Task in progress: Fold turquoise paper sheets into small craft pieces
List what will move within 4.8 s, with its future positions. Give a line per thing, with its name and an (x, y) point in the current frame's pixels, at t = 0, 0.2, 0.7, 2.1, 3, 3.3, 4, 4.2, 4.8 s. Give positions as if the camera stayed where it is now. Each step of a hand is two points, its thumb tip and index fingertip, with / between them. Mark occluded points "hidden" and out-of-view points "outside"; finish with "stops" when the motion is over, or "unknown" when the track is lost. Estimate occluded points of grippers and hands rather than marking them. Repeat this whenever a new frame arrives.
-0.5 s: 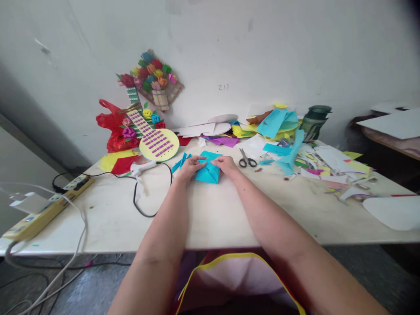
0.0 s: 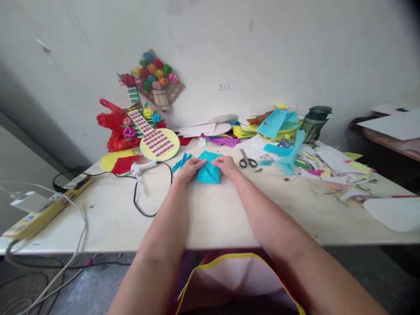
left hand: (206, 162)/(203, 166) (205, 162)/(202, 165) (206, 162)/(203, 165) (206, 162)/(202, 166) (202, 156)/(202, 159) (203, 160)/(204, 153) (206, 161)/(205, 161) stops
right hand: (211, 162)/(214, 166) (211, 162)/(214, 166) (210, 163)/(212, 166) (210, 162)/(214, 166) (211, 160)/(214, 165) (215, 157)/(216, 162) (211, 161)/(210, 157) stops

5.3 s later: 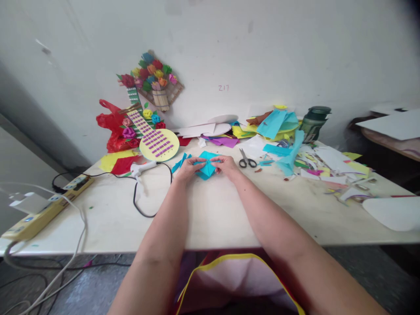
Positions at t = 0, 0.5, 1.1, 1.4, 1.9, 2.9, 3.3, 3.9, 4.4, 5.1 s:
left hand: (206, 164)/(205, 161) (206, 164)/(206, 162) (207, 165)/(204, 153) (207, 166)/(205, 154) (207, 167)/(203, 165) (207, 163)/(204, 166) (207, 162)/(203, 166) (206, 159)/(202, 167) (205, 159)/(201, 165) (204, 161)/(203, 163)

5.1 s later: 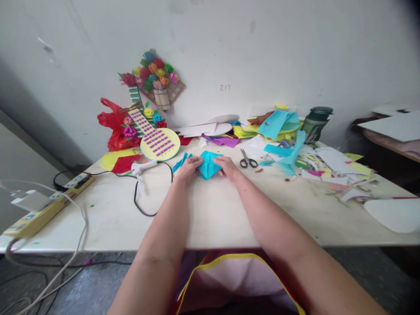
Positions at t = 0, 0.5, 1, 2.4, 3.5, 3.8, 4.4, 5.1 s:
right hand: (212, 160)/(218, 164) (210, 163)/(215, 164) (210, 163)/(213, 164) (213, 164)/(208, 161) (212, 158)/(219, 165) (212, 158)/(218, 166) (211, 160)/(216, 166) (211, 164)/(215, 167)

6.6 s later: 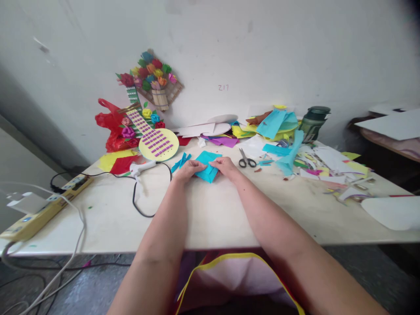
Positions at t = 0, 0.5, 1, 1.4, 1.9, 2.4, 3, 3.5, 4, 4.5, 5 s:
folded turquoise paper sheet: (207, 172) (208, 158) (209, 161) (210, 156) (209, 159) stops
left hand: (207, 166)/(203, 169) (204, 155)/(201, 160) (208, 161)/(204, 164) (209, 160)/(205, 163) (204, 156)/(200, 160) (205, 157)/(202, 160) (206, 159)/(205, 160) (205, 158)/(202, 162) stops
right hand: (208, 162)/(214, 167) (207, 160)/(210, 165) (212, 156)/(214, 160) (205, 162)/(210, 165) (206, 167)/(209, 168) (207, 162)/(213, 166) (208, 160)/(213, 164) (209, 159)/(208, 159) (209, 161)/(207, 157) (211, 162)/(205, 158) (211, 164)/(203, 160)

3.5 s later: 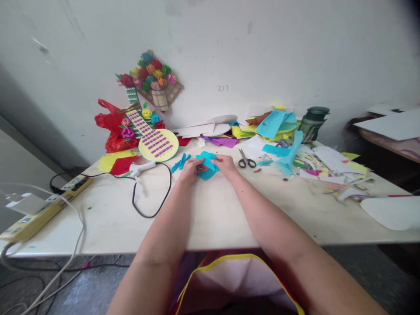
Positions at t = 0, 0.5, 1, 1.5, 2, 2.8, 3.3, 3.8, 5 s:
right hand: (209, 160)/(208, 159) (209, 161)/(207, 157) (210, 162)/(204, 158) (211, 165)/(203, 160) (214, 163)/(207, 156) (213, 157)/(211, 163) (210, 163)/(214, 166) (210, 159)/(213, 165) (207, 165)/(211, 168)

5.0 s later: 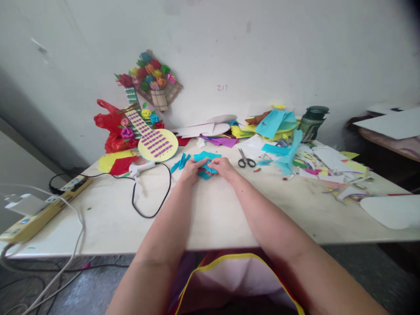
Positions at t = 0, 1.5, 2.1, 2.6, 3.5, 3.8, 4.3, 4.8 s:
left hand: (208, 159)/(207, 162) (198, 151)/(204, 156) (206, 160)/(200, 164) (208, 163)/(205, 159) (207, 165)/(205, 163) (205, 165)/(205, 162) (202, 165)/(203, 161) (200, 164)/(203, 161)
right hand: (206, 164)/(210, 168) (206, 164)/(208, 167) (209, 163)/(209, 166) (208, 164)/(212, 163) (208, 164)/(211, 163) (210, 164)/(210, 161) (212, 164)/(210, 161) (216, 161)/(212, 161)

